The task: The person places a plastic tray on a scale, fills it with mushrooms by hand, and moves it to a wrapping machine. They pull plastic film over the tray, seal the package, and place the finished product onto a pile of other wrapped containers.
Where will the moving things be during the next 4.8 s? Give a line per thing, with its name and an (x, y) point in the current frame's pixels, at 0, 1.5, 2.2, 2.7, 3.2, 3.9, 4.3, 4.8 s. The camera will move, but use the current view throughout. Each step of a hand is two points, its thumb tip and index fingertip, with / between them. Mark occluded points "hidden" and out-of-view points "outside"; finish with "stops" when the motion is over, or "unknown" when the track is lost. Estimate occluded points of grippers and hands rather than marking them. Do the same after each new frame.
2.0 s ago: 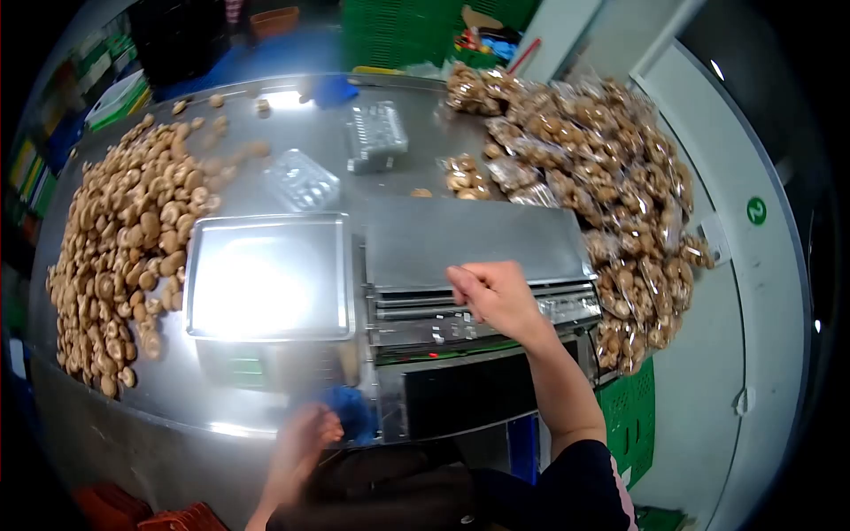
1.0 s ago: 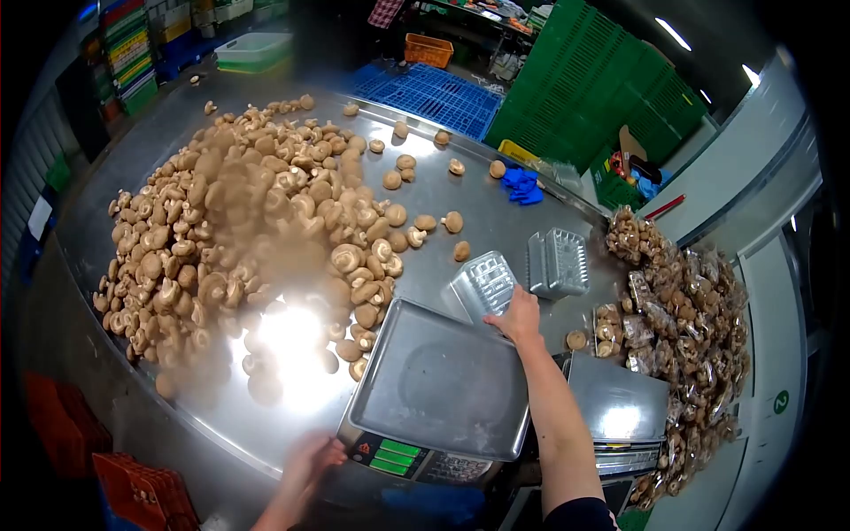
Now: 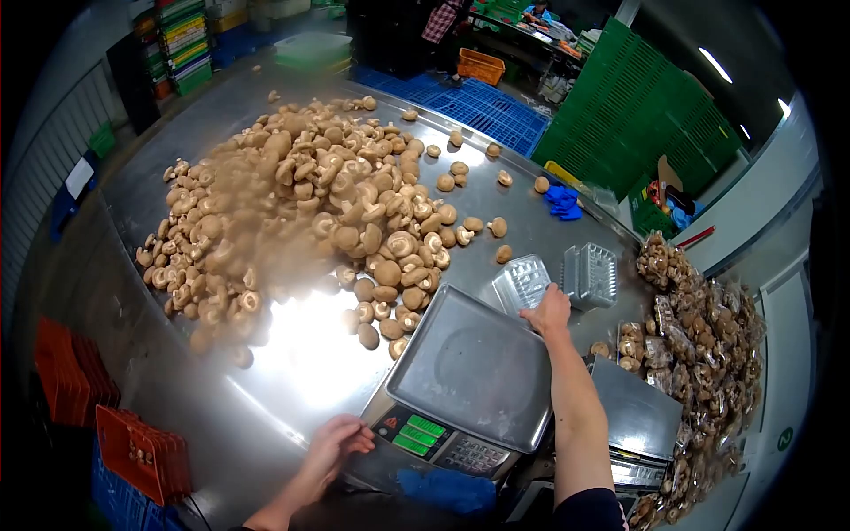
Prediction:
clear plastic tray: (523, 284) (307, 282) (324, 307) (463, 376) (480, 392) stops
left hand: (353, 424)/(361, 426) (283, 300)/(287, 301) (287, 316)/(292, 312) (423, 384)/(421, 378) (447, 368)/(439, 342) (400, 346)/(411, 342) (304, 344)/(323, 343) (309, 370)/(309, 365)
right hand: (523, 313)/(549, 291) (344, 301)/(344, 290) (371, 325)/(367, 310) (499, 407)/(508, 387) (531, 379)/(545, 362) (492, 366)/(498, 344) (429, 361)/(437, 337) (464, 351)/(472, 335)

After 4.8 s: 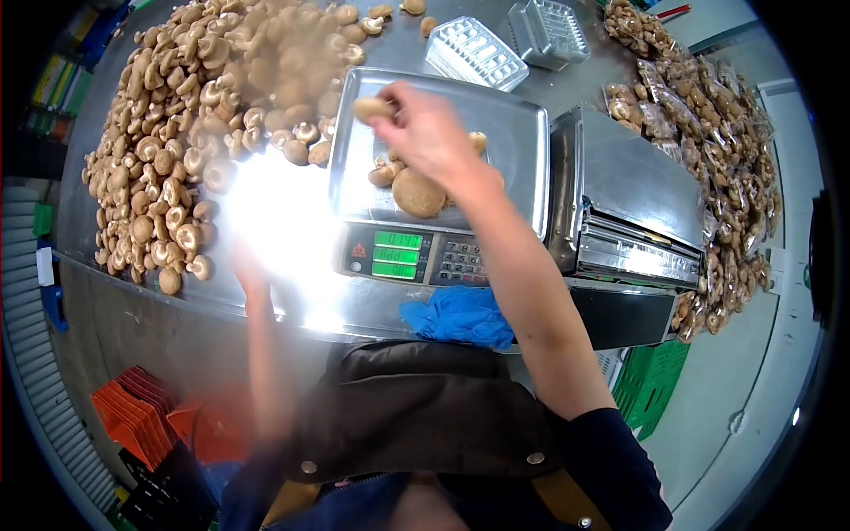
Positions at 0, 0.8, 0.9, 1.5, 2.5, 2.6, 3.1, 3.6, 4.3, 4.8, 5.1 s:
clear plastic tray: (428, 173) (428, 173) (428, 173) (428, 173) (428, 173) (427, 175) (436, 173) (443, 176) (491, 174) (678, 200) (680, 207)
brown mushroom: (373, 110) (451, 151) (450, 154) (455, 151) (455, 151) (455, 151) (455, 151) (455, 151) (497, 141) (690, 185) (691, 191)
brown mushroom with pale stem: hidden (398, 181) (393, 183) (377, 225) (407, 153) (408, 162) (423, 161) (411, 158) (442, 155) (674, 180) (677, 185)
left hand: (260, 240)/(258, 234) (384, 203)/(387, 182) (376, 203)/(379, 182) (339, 251)/(345, 210) (370, 199)/(350, 157) (409, 202)/(384, 143) (426, 199)/(418, 138) (341, 187)/(325, 152) (409, 206)/(387, 159) (646, 202)/(644, 170) (649, 208)/(646, 184)
right hand: (383, 124)/(388, 103) (465, 148)/(463, 137) (466, 147)/(464, 139) (372, 260)/(392, 185) (412, 160)/(408, 125) (414, 167)/(411, 128) (427, 196)/(441, 136) (538, 176)/(546, 148) (550, 202)/(556, 152) (690, 228)/(698, 197) (694, 237)/(698, 207)

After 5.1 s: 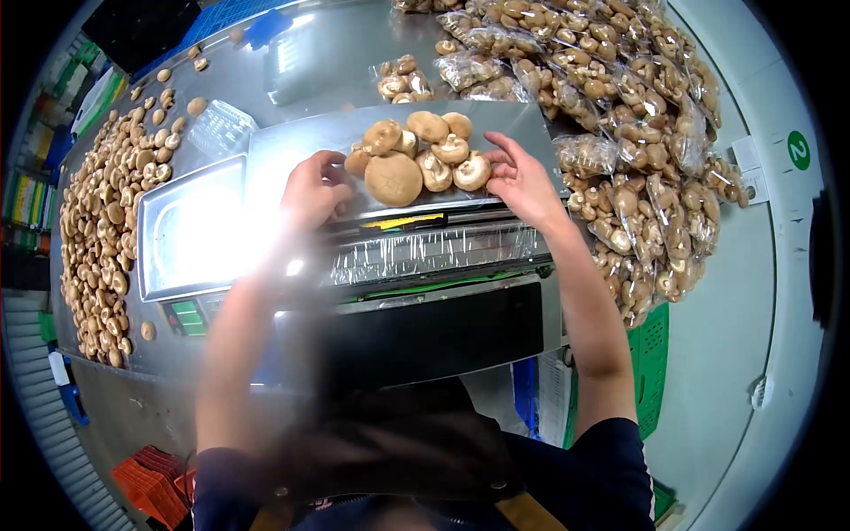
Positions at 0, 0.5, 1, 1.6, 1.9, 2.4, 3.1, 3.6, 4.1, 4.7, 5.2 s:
clear plastic tray: (416, 159) (418, 151) (418, 151) (417, 159) (443, 266) (414, 352) (362, 440) (348, 491) (351, 475) (370, 434) (415, 235)
brown mushroom: (428, 126) (425, 117) (425, 117) (427, 128) (462, 237) (421, 339) (364, 434) (364, 509) (376, 485) (388, 441) (437, 202)
brown mushroom with pale stem: (381, 137) (384, 131) (384, 131) (381, 140) (389, 246) (378, 350) (319, 449) (320, 458) (321, 469) (343, 417) (377, 210)
clear plastic film: (425, 252) (425, 252) (405, 264) (417, 166) (440, 272) (418, 348) (368, 439) (353, 486) (358, 469) (374, 427) (416, 220)
left hand: (346, 192)/(346, 164) (335, 207)/(334, 173) (283, 286)/(289, 280) (367, 175)/(342, 146) (369, 274)/(350, 238) (326, 336)/(327, 353) (348, 418)/(345, 424) (349, 485)/(386, 456) (332, 438)/(371, 450) (316, 415)/(343, 390) (327, 215)/(334, 189)
right hand: (493, 186)/(487, 138) (513, 196)/(499, 160) (544, 259)/(534, 250) (471, 150)/(483, 135) (513, 262)/(512, 262) (495, 320)/(494, 335) (370, 407)/(372, 415) (376, 440)/(368, 421) (388, 458)/(366, 443) (403, 412)/(389, 395) (475, 212)/(472, 186)

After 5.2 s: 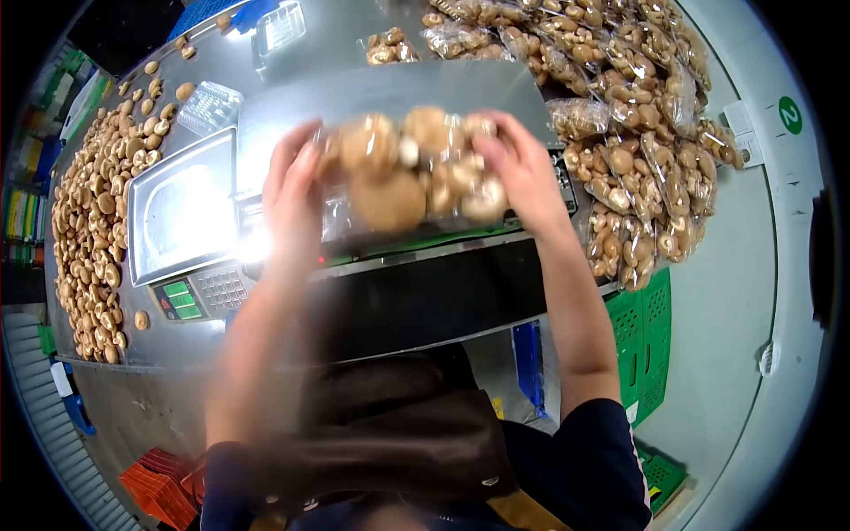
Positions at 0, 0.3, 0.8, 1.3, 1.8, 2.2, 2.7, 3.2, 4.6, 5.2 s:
clear plastic tray: (410, 171) (408, 110) (412, 104) (412, 104) (431, 195) (409, 296) (382, 385) (352, 460) outside outside
brown mushroom: (432, 133) (414, 77) (418, 75) (418, 75) (460, 161) (421, 274) (386, 364) (378, 493) hidden hidden
brown mushroom with pale stem: (369, 145) (370, 88) (371, 85) (371, 85) (385, 176) (375, 284) (341, 371) hidden hidden hidden
clear plastic film: (410, 171) (424, 204) (412, 200) (389, 55) (429, 188) (413, 292) (382, 386) (352, 464) hidden hidden
left hand: (318, 152)/(325, 133) (348, 98)/(345, 94) (306, 216)/(329, 194) (275, 49)/(275, 32) (321, 145)/(322, 162) (332, 271)/(330, 280) (309, 372)/(312, 378) (336, 435)/(354, 398) (224, 337)/(239, 337) (111, 297)/(113, 293)
right hand: (471, 143)/(466, 124) (447, 82)/(455, 75) (525, 183)/(505, 171) (501, 27)/(500, 19) (517, 136)/(517, 156) (488, 260)/(488, 261) (434, 364)/(438, 372) (338, 437)/(328, 430) (318, 173)/(325, 164) (254, 77)/(265, 67)

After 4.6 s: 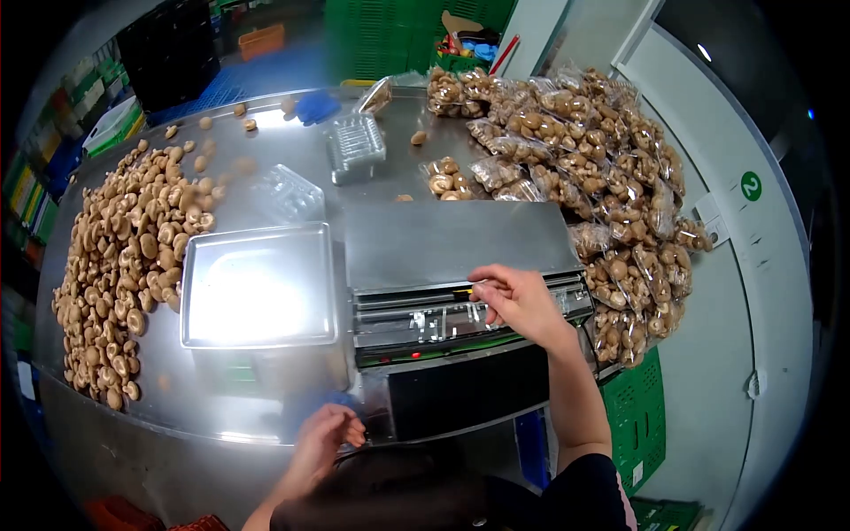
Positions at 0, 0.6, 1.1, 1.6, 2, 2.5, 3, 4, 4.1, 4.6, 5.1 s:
clear plastic tray: (375, 97) (375, 97) (375, 97) (382, 103) (387, 107) (400, 107) stops
left hand: (337, 413)/(348, 414) (155, 348)/(156, 344) (187, 364)/(167, 358) unknown
right hand: (480, 288)/(474, 282) (400, 195)/(403, 188) (399, 143)/(396, 130) (371, 119)/(355, 113) (390, 116)/(388, 109) (359, 122)/(363, 108) (356, 133)/(358, 137) (228, 187)/(242, 166) (262, 205)/(271, 173) (272, 217)/(291, 178) (272, 219)/(294, 178)

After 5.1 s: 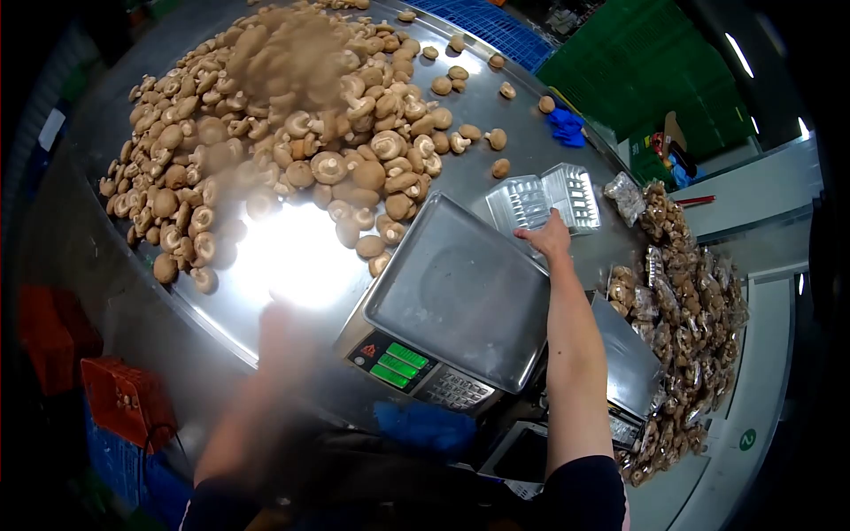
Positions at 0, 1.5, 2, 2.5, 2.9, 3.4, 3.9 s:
clear plastic tray: (521, 207) (284, 325) (220, 220) (238, 250) (399, 279) (466, 314) (478, 321)
left hand: (310, 338)/(305, 311) (253, 345)/(262, 340) (193, 244)/(191, 234) (205, 284)/(202, 264) (340, 304)/(346, 279) (380, 286)/(384, 264) (339, 240)/(332, 210)
right hand: (517, 234)/(554, 213) (315, 318)/(319, 297) (252, 214)/(250, 215) (287, 258)/(281, 241) (459, 305)/(458, 282) (512, 347)/(515, 331) (519, 358)/(533, 341)

